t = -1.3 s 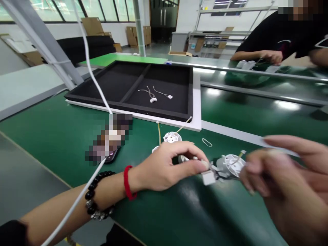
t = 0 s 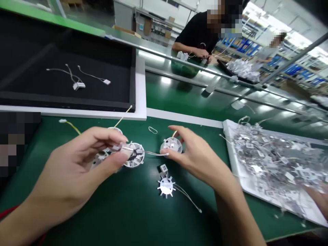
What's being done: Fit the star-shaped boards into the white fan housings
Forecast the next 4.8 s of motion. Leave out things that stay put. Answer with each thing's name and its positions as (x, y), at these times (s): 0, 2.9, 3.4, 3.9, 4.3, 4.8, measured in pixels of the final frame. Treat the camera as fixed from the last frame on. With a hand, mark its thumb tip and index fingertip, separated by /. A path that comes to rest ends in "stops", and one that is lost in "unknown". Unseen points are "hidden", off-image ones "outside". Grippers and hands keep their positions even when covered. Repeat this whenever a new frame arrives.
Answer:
star-shaped board with wired module: (118, 147) (121, 143) (127, 144) (134, 142) (144, 130) (135, 115)
white round fan housing: (172, 148) (135, 136) (135, 136) (135, 136) (135, 136) (130, 131)
left hand: (128, 149)/(124, 143) (118, 141)/(133, 139) (127, 144)/(131, 141) (129, 139)/(130, 133) (122, 144)/(134, 143) (126, 141)/(132, 134)
right hand: (165, 148)/(169, 128) (127, 141)/(123, 150) (140, 143)/(135, 155) (142, 141)/(142, 153) (143, 131)/(145, 143) (126, 115)/(137, 130)

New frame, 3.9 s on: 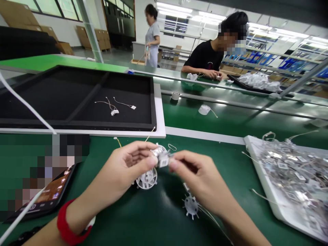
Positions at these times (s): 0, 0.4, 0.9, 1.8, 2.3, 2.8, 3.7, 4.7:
star-shaped board with wired module: (163, 159) (168, 148) (159, 135) (150, 129) (159, 130) (166, 130) (154, 135) (154, 141)
white round fan housing: (159, 152) (159, 152) (155, 148) (149, 142) hidden hidden (154, 141) (154, 144)
left hand: (161, 156)/(160, 151) (151, 160)/(159, 159) (151, 157)/(156, 151) (152, 143)/(152, 146) unknown
right hand: (169, 158)/(169, 169) (169, 149)/(169, 159) (156, 136)/(162, 148) (152, 132)/(158, 141) unknown

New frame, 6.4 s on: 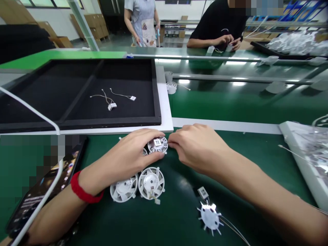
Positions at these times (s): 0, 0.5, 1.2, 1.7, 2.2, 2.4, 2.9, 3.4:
star-shaped board with wired module: (158, 143) (161, 145) (182, 132) (187, 131) stops
white round fan housing: (158, 146) (160, 148) (182, 136) (186, 134) stops
white round fan housing: (151, 183) (151, 183) (151, 183) (147, 187) (164, 182) (161, 181) (163, 180) (161, 178)
left hand: (164, 150)/(166, 137) (164, 155)/(167, 141) (153, 164)/(159, 169) (145, 164)/(150, 167) (163, 194)/(170, 181) (161, 187)/(172, 180) (161, 191)/(173, 182) (161, 190)/(171, 177)
right hand: (176, 142)/(176, 149) (175, 144)/(173, 147) (181, 144)/(177, 131) (163, 206)/(164, 218) (180, 183)/(181, 189) (181, 175)/(180, 189) unknown

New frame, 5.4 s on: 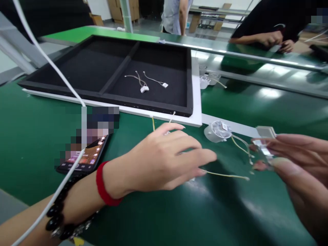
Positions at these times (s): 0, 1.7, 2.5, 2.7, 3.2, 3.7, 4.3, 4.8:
star-shaped board with wired module: hidden (198, 148) (191, 135) (191, 139) (191, 136) (192, 131) (189, 129) (187, 139)

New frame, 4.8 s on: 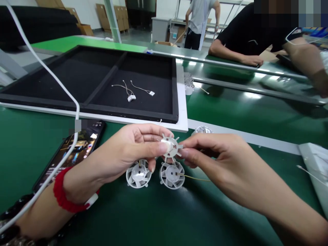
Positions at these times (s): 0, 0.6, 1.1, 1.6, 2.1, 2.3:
star-shaped board with wired module: (171, 148) (175, 147) (171, 148) (175, 159) (176, 176) (176, 174)
left hand: (182, 150)/(175, 143) (178, 145)/(179, 142) (180, 154)/(179, 129) (188, 163)/(185, 148) (178, 191)/(180, 177) (179, 192)/(179, 176)
right hand: (180, 150)/(177, 164) (166, 168)/(174, 176) (167, 165)/(177, 174) (177, 172)/(184, 183) (179, 178)/(191, 198) (180, 174)/(188, 191)

